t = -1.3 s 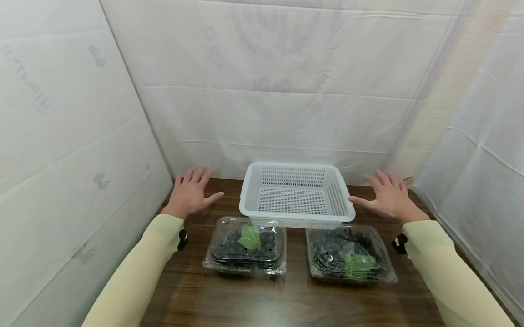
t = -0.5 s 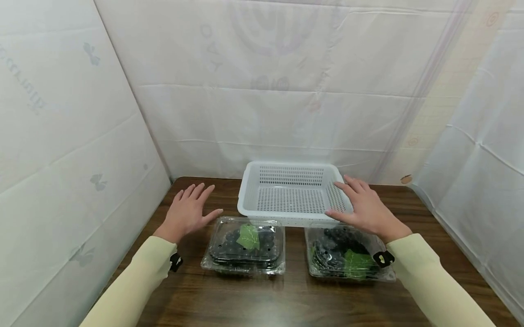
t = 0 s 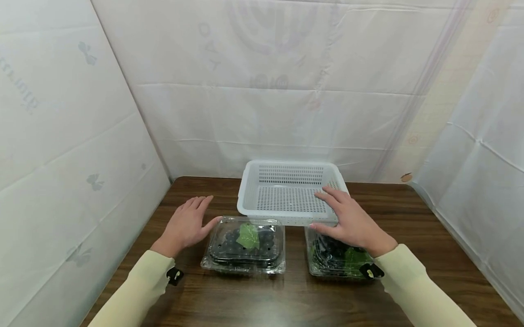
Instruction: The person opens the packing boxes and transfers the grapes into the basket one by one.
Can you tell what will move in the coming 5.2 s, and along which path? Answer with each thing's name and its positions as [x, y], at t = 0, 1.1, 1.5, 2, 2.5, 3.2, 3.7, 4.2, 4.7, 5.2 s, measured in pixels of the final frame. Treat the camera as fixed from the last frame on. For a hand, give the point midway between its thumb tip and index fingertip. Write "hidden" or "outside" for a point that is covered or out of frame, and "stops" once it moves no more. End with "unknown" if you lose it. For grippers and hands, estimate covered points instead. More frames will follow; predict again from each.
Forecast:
left hand: [208, 208] [206, 219] [206, 226] [206, 229] stops
right hand: [308, 211] [279, 239] [268, 249] [260, 259] [257, 262] [252, 261] [246, 262] [234, 260] [224, 258] [219, 258]

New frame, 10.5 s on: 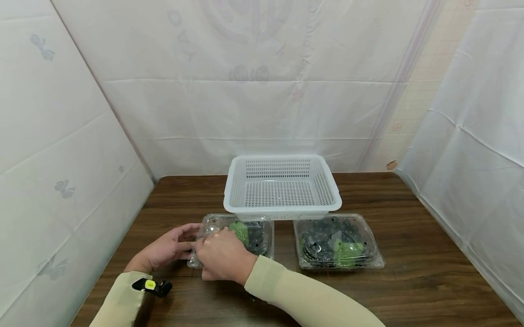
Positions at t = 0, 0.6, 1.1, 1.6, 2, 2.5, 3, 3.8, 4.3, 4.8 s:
right hand: [197, 256] [196, 255] [199, 257] [199, 258] [196, 255] [194, 252] [195, 257] [194, 254] [206, 256] [231, 252]

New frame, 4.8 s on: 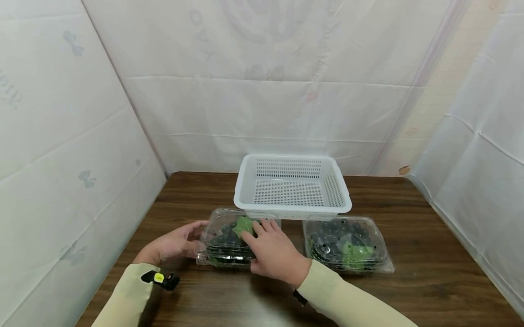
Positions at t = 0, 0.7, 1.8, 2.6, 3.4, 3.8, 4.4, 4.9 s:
clear plastic clamshell box: [241, 240] [241, 240] [234, 240] [222, 242] [213, 240] [215, 239] [214, 240] [211, 243]
bunch of dark grapes with green leaf: [240, 239] [240, 239] [235, 244] [215, 250] [201, 249] [201, 248] [201, 248] [194, 252]
left hand: [202, 235] [202, 235] [197, 233] [182, 230] [183, 218] [177, 209] [159, 235] [158, 246]
right hand: [240, 248] [245, 247] [241, 243] [231, 215] [240, 204] [242, 201] [242, 202] [243, 211]

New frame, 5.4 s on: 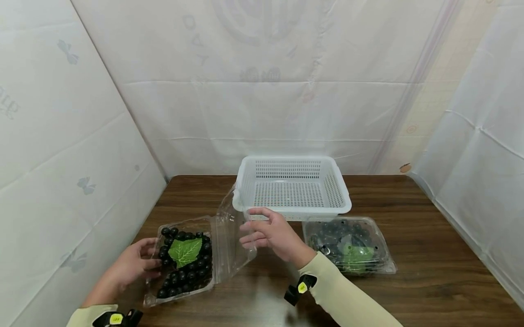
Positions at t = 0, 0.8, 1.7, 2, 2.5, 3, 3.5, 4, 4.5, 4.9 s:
clear plastic clamshell box: [203, 253] [205, 259] [215, 261] [217, 260] [221, 255] [220, 255] [224, 253] stops
bunch of dark grapes with green leaf: [185, 261] [184, 264] [190, 262] [192, 260] [196, 253] [196, 254] [200, 251] stops
left hand: [150, 251] [153, 246] [161, 241] [163, 240] [168, 234] [168, 237] [171, 234] stops
right hand: [239, 218] [252, 239] [266, 250] [269, 251] [270, 251] [276, 242] [276, 231] [255, 220] [229, 220] [209, 223]

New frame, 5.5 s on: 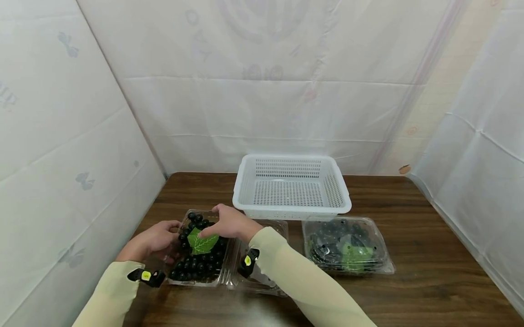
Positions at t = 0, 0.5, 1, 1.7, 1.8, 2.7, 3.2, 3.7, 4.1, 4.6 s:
bunch of dark grapes with green leaf: [201, 248] [201, 248] [200, 248] [199, 249] [199, 249] [200, 250] [202, 248] [202, 246] [203, 241] [205, 234]
right hand: [197, 223] [191, 222] [189, 235] [189, 235] [189, 235] [189, 231] [188, 229] [188, 227] [189, 220] [192, 212]

